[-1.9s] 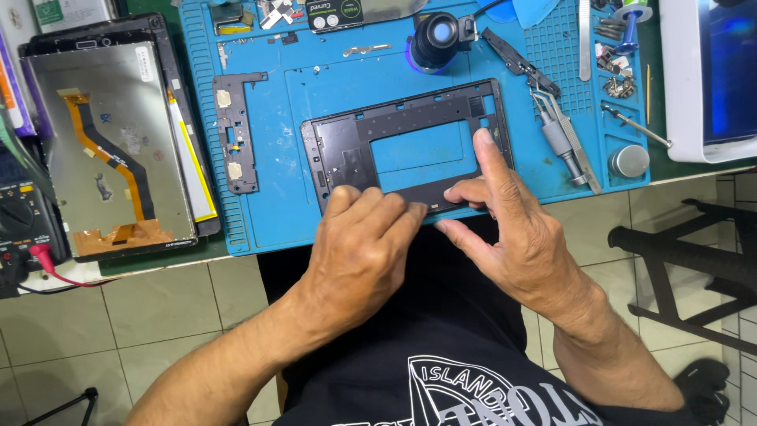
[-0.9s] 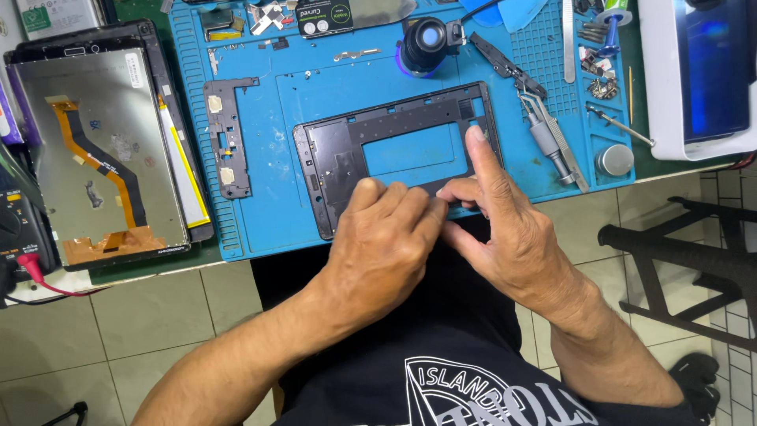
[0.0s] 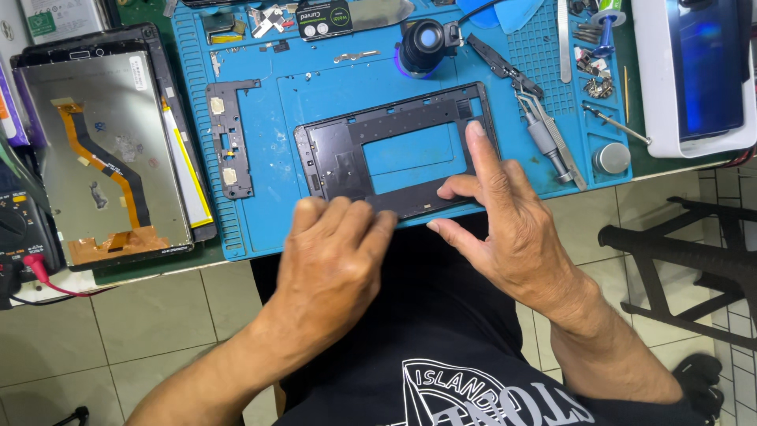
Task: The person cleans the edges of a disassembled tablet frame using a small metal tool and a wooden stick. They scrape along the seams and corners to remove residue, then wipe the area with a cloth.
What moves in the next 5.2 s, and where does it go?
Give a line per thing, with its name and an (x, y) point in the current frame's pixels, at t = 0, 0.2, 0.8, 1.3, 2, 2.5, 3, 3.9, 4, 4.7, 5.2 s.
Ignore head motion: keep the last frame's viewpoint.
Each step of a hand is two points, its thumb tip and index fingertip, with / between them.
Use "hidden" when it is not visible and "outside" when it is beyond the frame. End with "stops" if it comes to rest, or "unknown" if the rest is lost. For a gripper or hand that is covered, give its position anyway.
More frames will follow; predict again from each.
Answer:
small thin metal scraping tool: hidden hidden hidden hidden hidden hidden (341, 232) (337, 233) (337, 235) (340, 230) (445, 238)
left hand: (383, 220)/(394, 212) (426, 210)/(432, 199) (384, 218)/(385, 220) (397, 214)/(402, 209) (383, 218)/(391, 215) (332, 234)/(320, 206) (340, 227)/(330, 205) (339, 235)/(329, 205) (336, 235)/(330, 205) (335, 234)/(335, 203) (436, 221)/(437, 201)
right hand: (430, 216)/(479, 135) (437, 210)/(477, 136) (428, 218)/(474, 138) (430, 218)/(475, 138) (432, 211)/(478, 134) (424, 234)/(420, 190) (423, 252)/(445, 198) (349, 305)/(344, 222) (358, 300)/(355, 217) (517, 209)/(534, 162) (530, 200)/(505, 177)

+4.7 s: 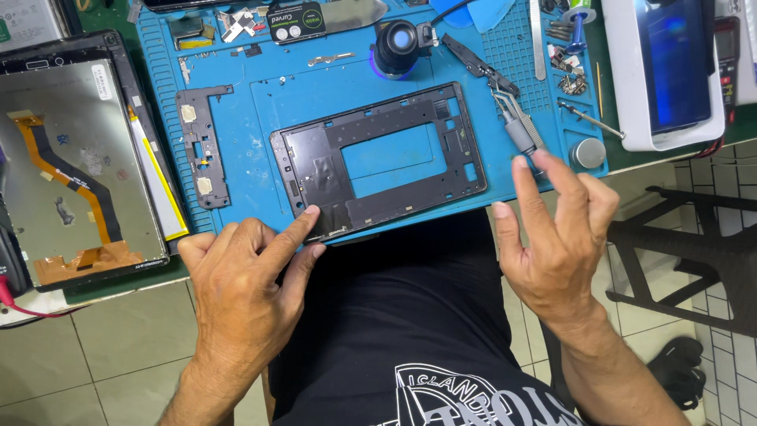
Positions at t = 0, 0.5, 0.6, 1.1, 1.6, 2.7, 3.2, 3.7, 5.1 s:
small thin metal scraping tool: (322, 238) (427, 243) (429, 244) (427, 245) (431, 239) hidden hidden hidden hidden
left hand: (317, 242)/(316, 211) (418, 225)/(418, 206) (420, 225)/(418, 205) (417, 227)/(419, 204) (443, 239)/(425, 200) (452, 200)/(469, 188) (467, 202)/(478, 183) (463, 205)/(474, 188) (459, 217)/(473, 190)
right hand: (498, 211)/(513, 164) (511, 201)/(485, 179) (504, 213)/(474, 195) (533, 204)/(485, 182) (542, 193)/(504, 172) (512, 190)/(494, 181) stops

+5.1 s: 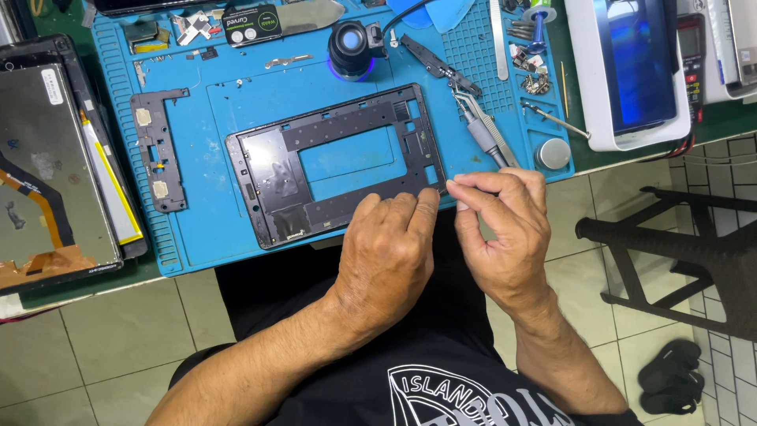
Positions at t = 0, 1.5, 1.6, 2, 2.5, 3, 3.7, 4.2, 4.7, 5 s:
small thin metal scraping tool: hidden hidden hidden (439, 195) (436, 192) (433, 190) (438, 230) (409, 191) (447, 215) (499, 202)
left hand: (419, 220)/(432, 192) (421, 222)/(435, 194) (420, 222)/(434, 192) (417, 223)/(431, 195) (422, 223)/(430, 191) (412, 212)/(419, 193) (425, 242)/(430, 241) (397, 211)/(402, 209) (438, 238)/(427, 234) (390, 184)/(367, 131)
right hand: (465, 193)/(447, 186) (461, 194)/(446, 187) (461, 193)/(445, 188) (460, 194)/(445, 187) (461, 193)/(445, 188) (459, 196)/(449, 189) (450, 229)/(443, 219) (493, 136)/(488, 166) (452, 218)/(438, 206) (499, 214)/(486, 208)

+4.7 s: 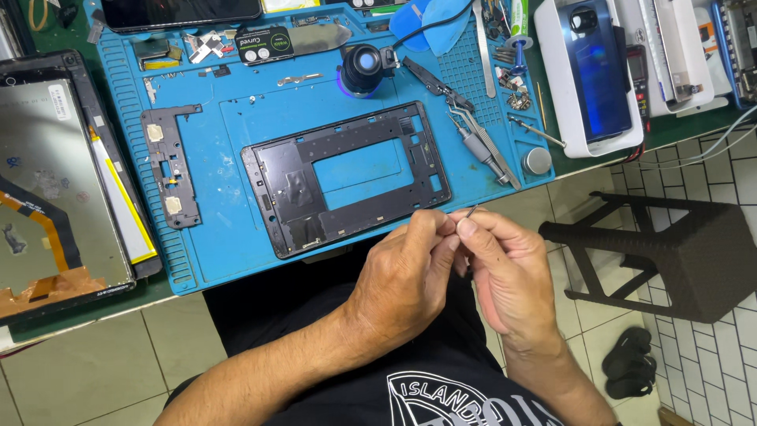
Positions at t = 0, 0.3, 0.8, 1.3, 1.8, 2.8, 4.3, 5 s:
small thin metal scraping tool: (464, 217) (508, 203) (499, 224) (485, 233) (476, 231) (467, 210) (448, 164) hidden
left hand: (459, 237)/(451, 233) (413, 190)/(392, 142) (434, 182)/(436, 118) (437, 183)/(431, 118) (437, 183)/(426, 116) (436, 185)/(427, 118) (434, 179)/(422, 113) (431, 179)/(418, 111)
right hand: (466, 220)/(451, 210) (510, 213)/(495, 209) (487, 213)/(488, 209) (473, 211)/(471, 218) (470, 207)/(467, 211) (467, 198)/(463, 204) (458, 167)/(451, 177) (455, 157)/(450, 177)

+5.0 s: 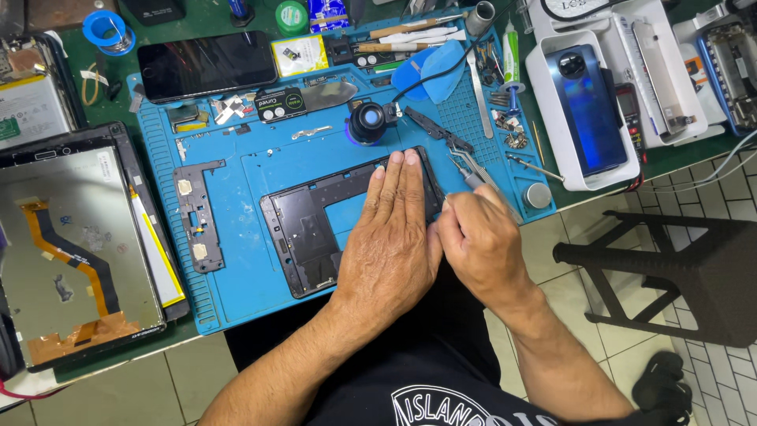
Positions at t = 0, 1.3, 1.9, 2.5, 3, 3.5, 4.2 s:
right hand: (453, 198)/(450, 217) (444, 166)/(445, 184) (441, 162)/(446, 180) (445, 160)/(447, 177) (441, 156)/(440, 166) (446, 160)/(445, 172) (450, 160)/(448, 168)

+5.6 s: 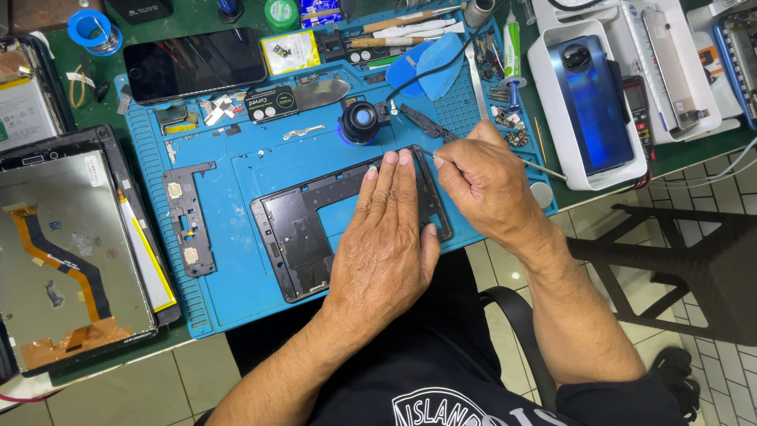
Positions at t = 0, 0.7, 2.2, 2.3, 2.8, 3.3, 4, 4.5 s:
right hand: (441, 157)/(439, 163) (437, 162)/(440, 176) (439, 156)/(435, 156) (441, 156)/(437, 161) (438, 154)/(432, 146) (439, 152)/(429, 140) stops

